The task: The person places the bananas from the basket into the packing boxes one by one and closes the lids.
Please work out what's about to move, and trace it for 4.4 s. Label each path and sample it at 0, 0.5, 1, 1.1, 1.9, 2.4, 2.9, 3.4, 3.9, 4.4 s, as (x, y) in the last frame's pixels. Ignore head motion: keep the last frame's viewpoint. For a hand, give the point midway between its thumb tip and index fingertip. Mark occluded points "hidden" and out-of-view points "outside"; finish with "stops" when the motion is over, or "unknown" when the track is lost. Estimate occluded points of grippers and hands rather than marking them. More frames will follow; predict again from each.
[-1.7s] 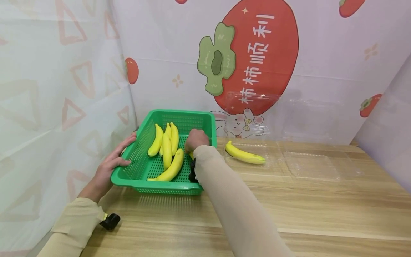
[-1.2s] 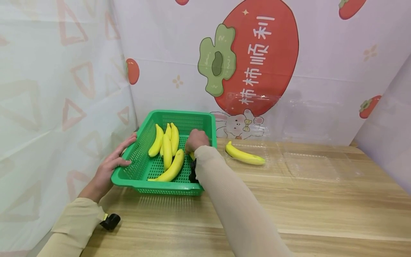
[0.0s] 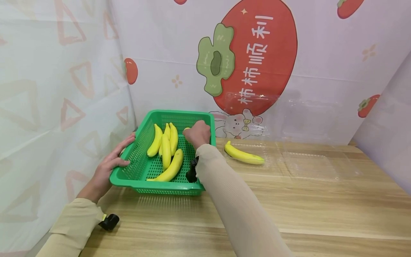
yellow banana: (187, 130) (185, 128) (184, 130) (184, 129) (181, 129) (178, 125) (174, 123) (178, 118) (185, 116) (192, 114)
right hand: (189, 133) (188, 132) (187, 132) (186, 132) (179, 131) (176, 123) (171, 120) (175, 114) (182, 111) (189, 109)

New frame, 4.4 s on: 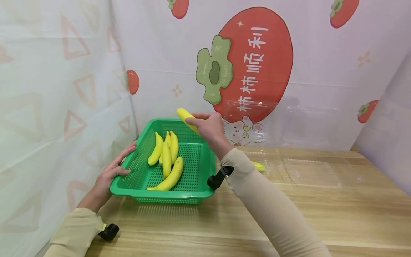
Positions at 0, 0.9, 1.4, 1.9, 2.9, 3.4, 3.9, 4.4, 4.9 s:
yellow banana: (191, 121) (202, 122) (205, 121) (211, 124) (233, 133) (244, 136) (248, 137) (247, 140) (246, 144)
right hand: (188, 117) (200, 117) (203, 117) (210, 122) (231, 131) (244, 134) (248, 135) (247, 138) (247, 143)

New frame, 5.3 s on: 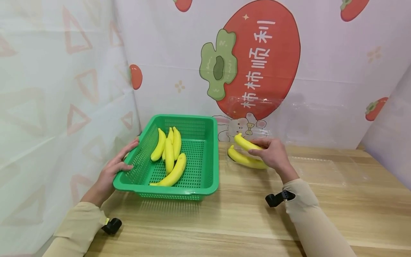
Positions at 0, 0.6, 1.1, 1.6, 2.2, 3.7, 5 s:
right hand: (250, 146) (248, 152) (249, 152) (250, 148) (253, 141) (250, 139) (231, 128)

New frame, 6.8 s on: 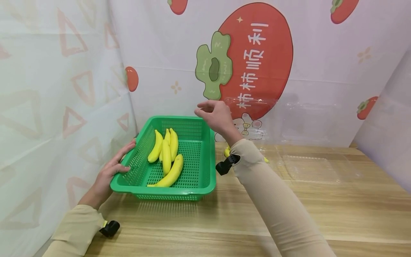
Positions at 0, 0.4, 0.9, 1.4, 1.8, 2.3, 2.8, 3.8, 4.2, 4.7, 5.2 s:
yellow banana: (173, 176) (173, 176) (173, 176) (173, 176) (173, 176) (173, 176) (173, 176) (178, 176) (186, 174) (182, 168) (180, 154)
right hand: (195, 108) (189, 109) (178, 113) (173, 122) (174, 129) (178, 138) (177, 150) (176, 165) (179, 165) (177, 155) (174, 144)

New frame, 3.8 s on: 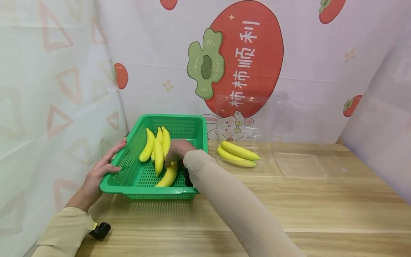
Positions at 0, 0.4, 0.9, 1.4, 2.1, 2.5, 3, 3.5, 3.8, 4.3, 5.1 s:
yellow banana: (170, 176) (178, 173) (174, 167) (172, 153) (173, 134) (173, 133) (174, 134) (173, 132) (173, 131) (174, 130) (180, 124)
right hand: (168, 164) (171, 164) (170, 154) (167, 143) (164, 126) (166, 126) (166, 126) (166, 124) (166, 123) (166, 121) (172, 116)

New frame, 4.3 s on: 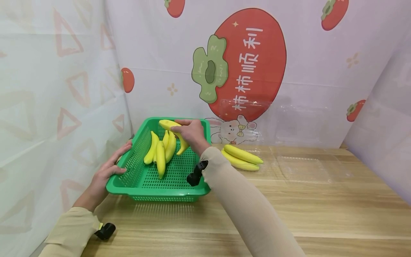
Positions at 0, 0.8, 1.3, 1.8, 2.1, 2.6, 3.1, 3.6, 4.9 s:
yellow banana: (179, 133) (185, 126) (192, 123) (203, 121) (211, 121) (221, 125) (233, 131) (244, 137) (248, 147)
right hand: (171, 124) (177, 118) (185, 114) (196, 111) (204, 112) (214, 116) (227, 123) (237, 130) (243, 144)

